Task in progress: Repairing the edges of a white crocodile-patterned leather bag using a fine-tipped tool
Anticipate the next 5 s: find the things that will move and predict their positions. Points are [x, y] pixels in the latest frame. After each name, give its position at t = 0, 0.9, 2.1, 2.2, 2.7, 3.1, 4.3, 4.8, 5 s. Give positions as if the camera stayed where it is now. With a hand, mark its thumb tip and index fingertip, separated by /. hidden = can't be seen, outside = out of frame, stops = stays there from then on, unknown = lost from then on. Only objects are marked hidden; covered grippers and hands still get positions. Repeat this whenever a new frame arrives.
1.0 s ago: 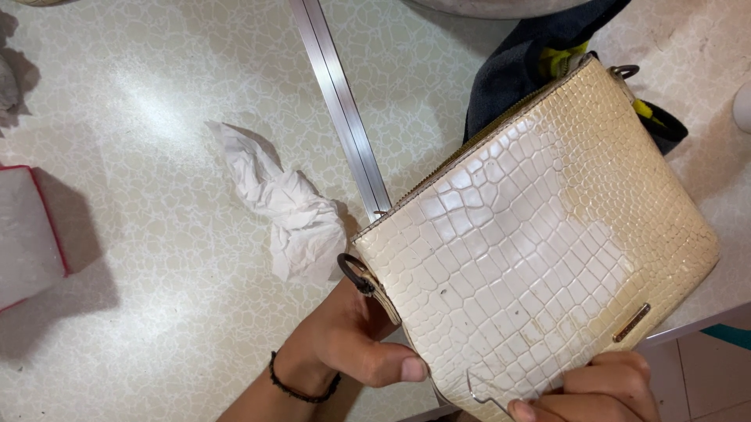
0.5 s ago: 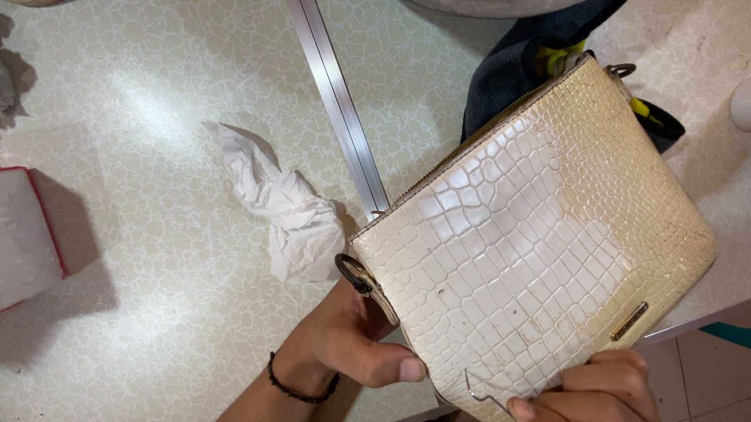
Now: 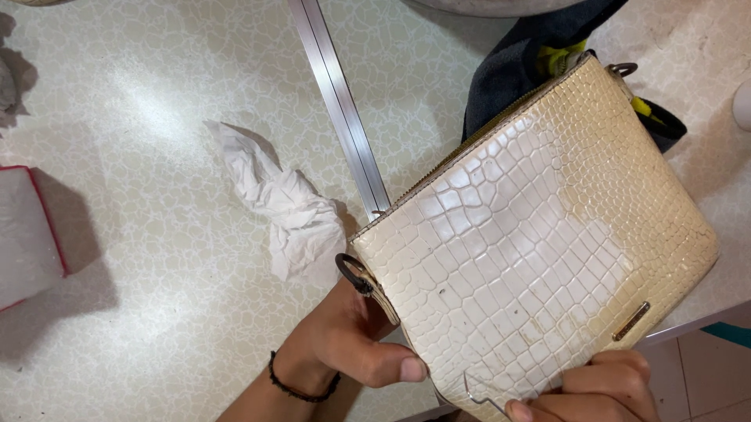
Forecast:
left hand: [420, 372]/[451, 296] [420, 371]/[451, 301] [422, 371]/[448, 322] [419, 374]/[445, 324] [420, 372]/[447, 319] [418, 372]/[445, 320] [418, 374]/[441, 331] [419, 373]/[444, 326] [417, 373]/[442, 324]

